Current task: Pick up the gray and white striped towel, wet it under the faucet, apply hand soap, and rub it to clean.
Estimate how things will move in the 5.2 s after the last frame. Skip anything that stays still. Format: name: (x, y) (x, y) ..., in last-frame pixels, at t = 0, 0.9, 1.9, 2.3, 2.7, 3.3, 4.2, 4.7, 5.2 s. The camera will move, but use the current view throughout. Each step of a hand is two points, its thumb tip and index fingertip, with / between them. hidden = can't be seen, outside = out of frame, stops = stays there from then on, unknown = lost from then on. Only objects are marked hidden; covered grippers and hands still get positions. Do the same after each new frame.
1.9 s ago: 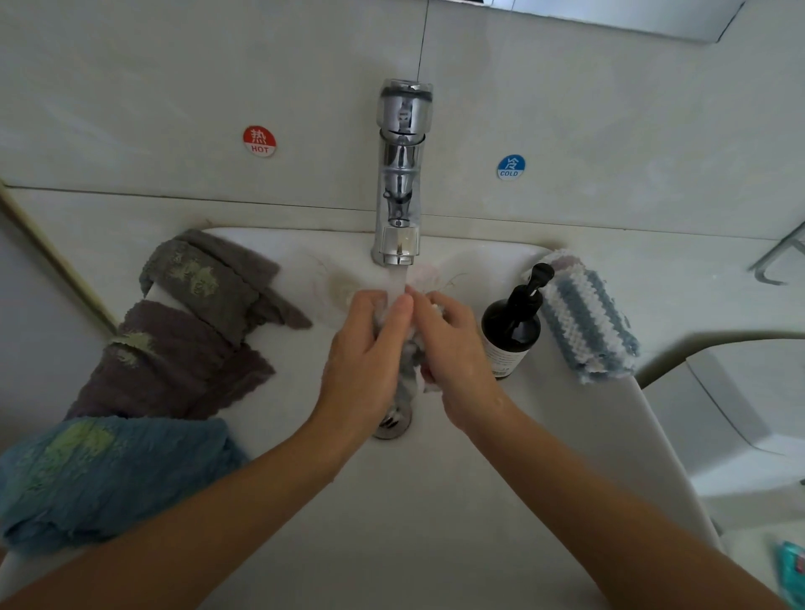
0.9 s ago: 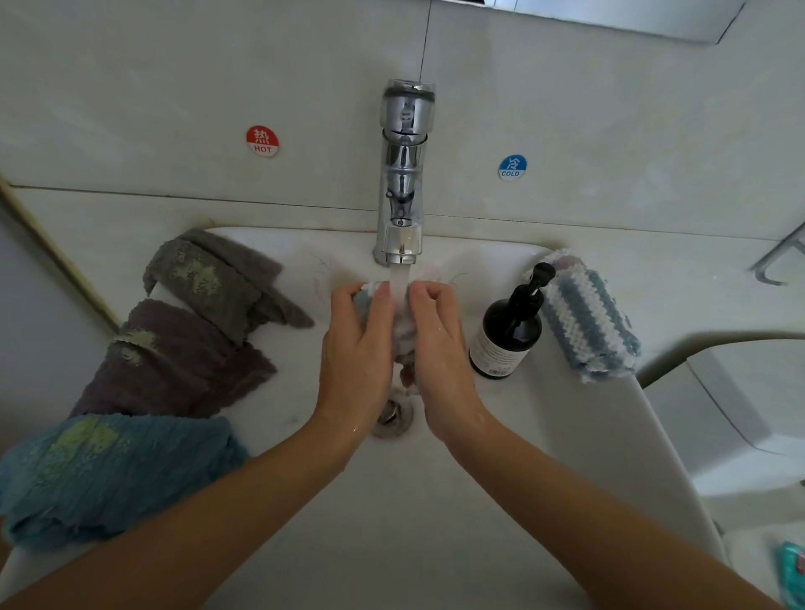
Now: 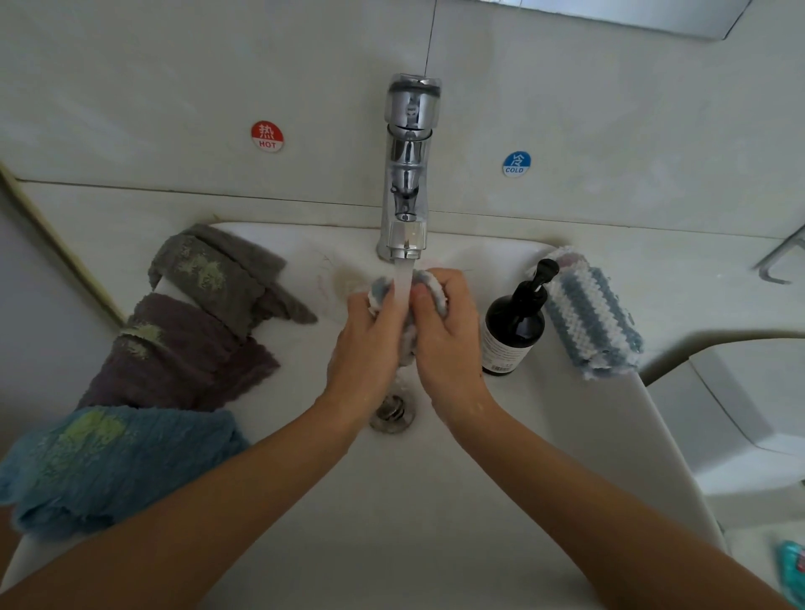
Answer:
gray and white striped towel: (409, 309) (390, 307) (390, 306) (404, 318) (418, 330) (384, 313) (416, 328) (397, 311) (410, 325)
left hand: (401, 270)/(398, 290) (388, 317)/(399, 280) (406, 284)/(414, 289) (388, 273)/(404, 316) (407, 293)/(422, 310) (403, 283)/(404, 304) (427, 294)/(418, 306) (411, 300)/(399, 301) (422, 315)/(412, 309)
right hand: (413, 284)/(407, 281) (391, 279)/(396, 288) (415, 282)/(398, 318) (408, 282)/(383, 323) (423, 279)/(427, 276) (408, 277)/(376, 322) (434, 266)/(401, 297) (420, 256)/(413, 260) (421, 126)/(426, 67)

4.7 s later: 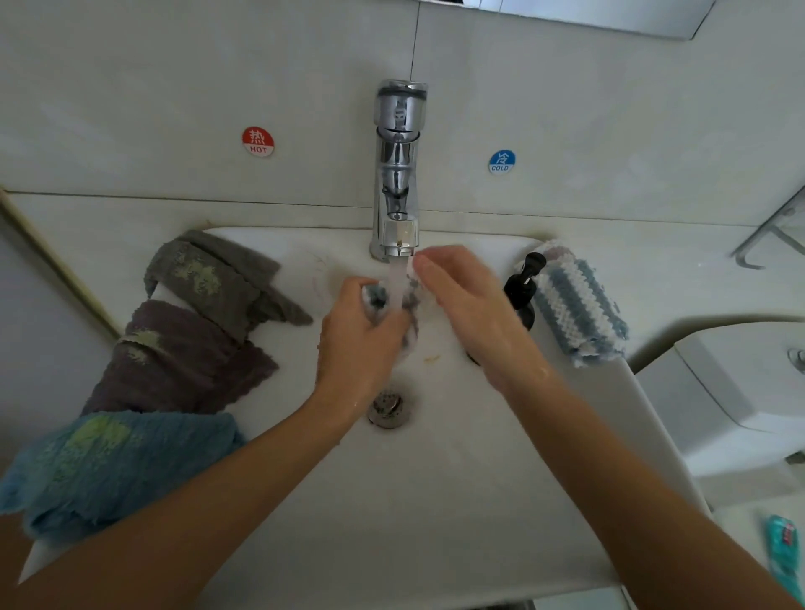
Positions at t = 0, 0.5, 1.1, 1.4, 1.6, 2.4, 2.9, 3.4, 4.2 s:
gray and white striped towel: (392, 308) (405, 321) (400, 309) (396, 308) (408, 327) (412, 310) hidden hidden (400, 317)
left hand: (405, 297)/(394, 298) (416, 311)/(406, 305) (412, 307)/(400, 294) (416, 309)/(408, 285) (404, 290)/(408, 285) (423, 301)/(404, 264) (409, 293)/(423, 328) (408, 296)/(424, 332) (397, 274)/(400, 230)
right hand: (412, 253)/(406, 258) (409, 129)/(412, 73) (388, 304)/(412, 230) (398, 297)/(387, 272) (414, 289)/(400, 300) (444, 282)/(433, 294) (420, 279)/(402, 329) (419, 287)/(394, 333) (413, 312)/(415, 300)

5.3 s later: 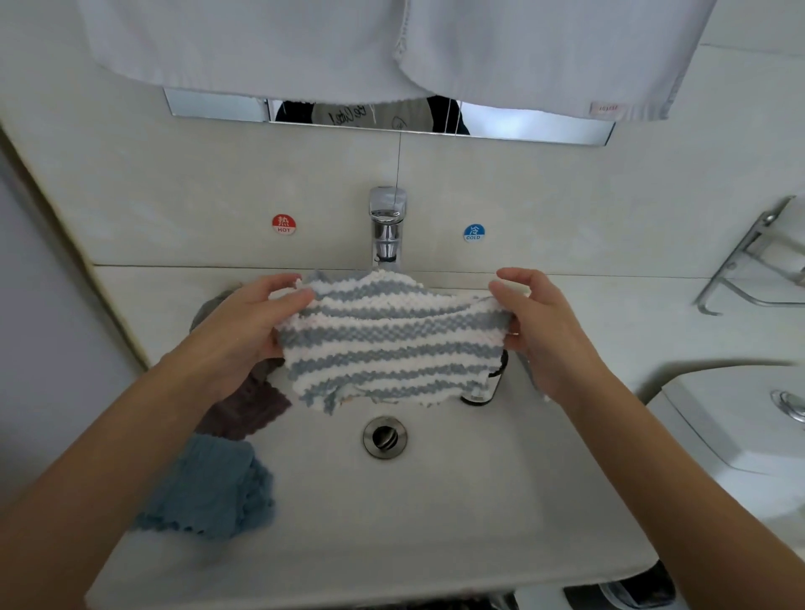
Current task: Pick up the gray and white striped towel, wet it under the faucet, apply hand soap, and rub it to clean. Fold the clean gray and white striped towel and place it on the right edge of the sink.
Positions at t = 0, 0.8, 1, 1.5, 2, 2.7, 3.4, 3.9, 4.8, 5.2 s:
gray and white striped towel: (392, 342) (374, 379) (386, 368) (393, 362) (417, 388) (459, 370) (520, 394) (592, 381) (578, 367) (570, 375)
left hand: (311, 290)/(311, 277) (280, 334)/(298, 334) (306, 341)/(313, 320) (327, 340)/(292, 356) (351, 349)/(359, 360) (473, 397)/(471, 349) (496, 364)/(502, 359) (553, 384)/(555, 323) (548, 372)/(547, 345) (572, 406)/(543, 341)
right hand: (485, 286)/(487, 278) (462, 340)/(457, 335) (469, 337)/(469, 318) (476, 337)/(486, 347) (485, 339)/(484, 351) (437, 370)/(450, 350) (546, 343)/(538, 351) (613, 368)/(611, 330) (588, 364)/(588, 323) (568, 396)/(573, 341)

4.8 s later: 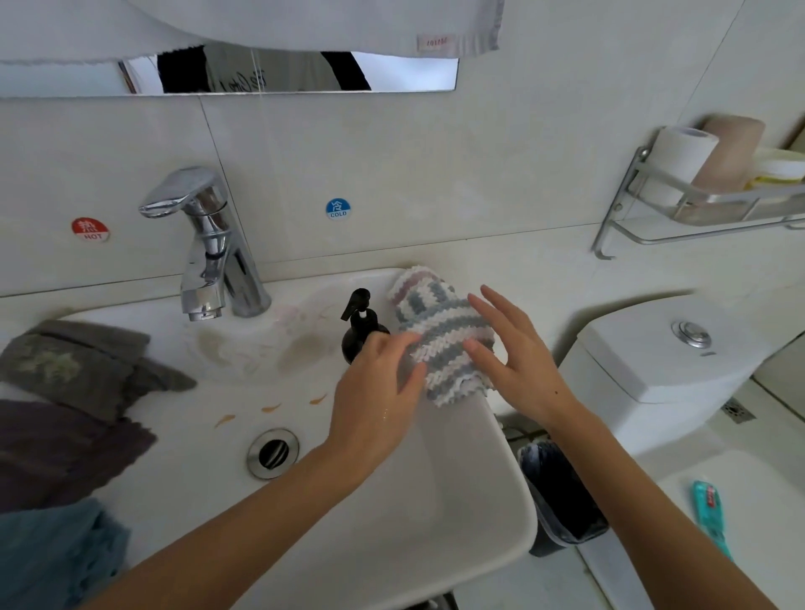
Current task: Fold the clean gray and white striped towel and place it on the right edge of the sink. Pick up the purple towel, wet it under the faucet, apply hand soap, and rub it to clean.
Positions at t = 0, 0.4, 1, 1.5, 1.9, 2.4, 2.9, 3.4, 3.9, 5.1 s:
gray and white striped towel: (449, 347) (451, 354) (407, 360) stops
purple towel: (60, 453) (60, 453) (60, 453) (60, 453) (58, 450) (113, 392) (270, 405) (284, 402) (275, 392) (272, 407)
left hand: (424, 357)/(423, 326) (460, 385)/(427, 319) (220, 433)/(237, 384) outside outside (71, 357)/(92, 319) (239, 376)/(253, 338) (269, 370)/(259, 342) (258, 365)/(250, 353) (258, 376)/(248, 370)
right hand: (465, 341)/(467, 293) (456, 375)/(456, 314) (304, 410)/(292, 388) (153, 480)/(143, 464) (191, 466)/(181, 456) (213, 401)/(201, 384) (264, 362)/(248, 355) (266, 342)/(243, 333) (160, 217)/(182, 165) (148, 172)/(162, 177)

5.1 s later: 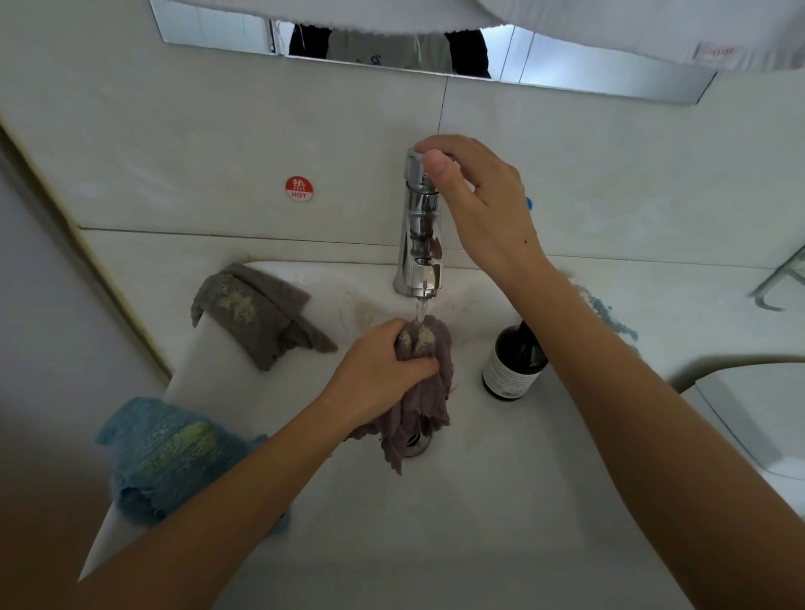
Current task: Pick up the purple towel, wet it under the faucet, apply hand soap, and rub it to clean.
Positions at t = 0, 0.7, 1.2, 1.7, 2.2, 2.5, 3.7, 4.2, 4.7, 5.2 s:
purple towel: (418, 387) (413, 393) (420, 398) (497, 377) (508, 384) (506, 385) (405, 358) (418, 372) (428, 385) (431, 428)
left hand: (437, 358)/(430, 349) (435, 358)/(434, 344) (445, 366)/(441, 351) (526, 340)/(521, 335) (544, 349)/(541, 337) (547, 354)/(540, 338) (411, 346)/(403, 328) (423, 357)/(412, 338) (428, 315)/(425, 353) (421, 319)/(433, 357)
right hand: (434, 148)/(412, 153) (431, 150)/(414, 156) (435, 223)/(440, 167) (523, 340)/(531, 290) (520, 348)/(529, 290) (517, 348)/(528, 293) (426, 337)/(440, 344) (446, 323)/(451, 321) (443, 305)/(459, 343) (444, 323)/(443, 362)

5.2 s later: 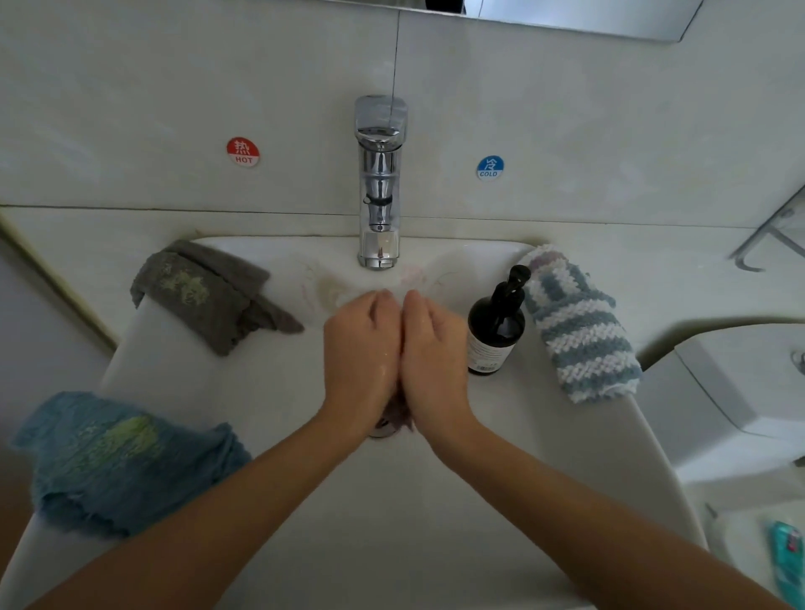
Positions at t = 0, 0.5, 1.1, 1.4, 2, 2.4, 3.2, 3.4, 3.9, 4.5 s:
purple towel: (396, 409) (392, 408) (383, 397) (392, 394) (408, 413) (374, 343) (376, 360) (379, 353) (412, 353) (394, 366)
left hand: (382, 293)/(395, 334) (373, 303)/(392, 340) (367, 281)/(375, 323) (382, 286)/(391, 324) (394, 299)/(412, 341) (363, 279)/(344, 304) (360, 352)/(359, 340) (371, 347)/(368, 321) (400, 293)/(396, 332) (377, 289)/(388, 328)
right hand: (408, 296)/(406, 338) (391, 288)/(398, 327) (389, 309)/(395, 350) (400, 309)/(402, 344) (409, 282)/(414, 318) (394, 291)/(417, 320) (390, 344)/(433, 350) (398, 327)/(424, 325) (419, 265)/(435, 313) (395, 290)/(411, 329)

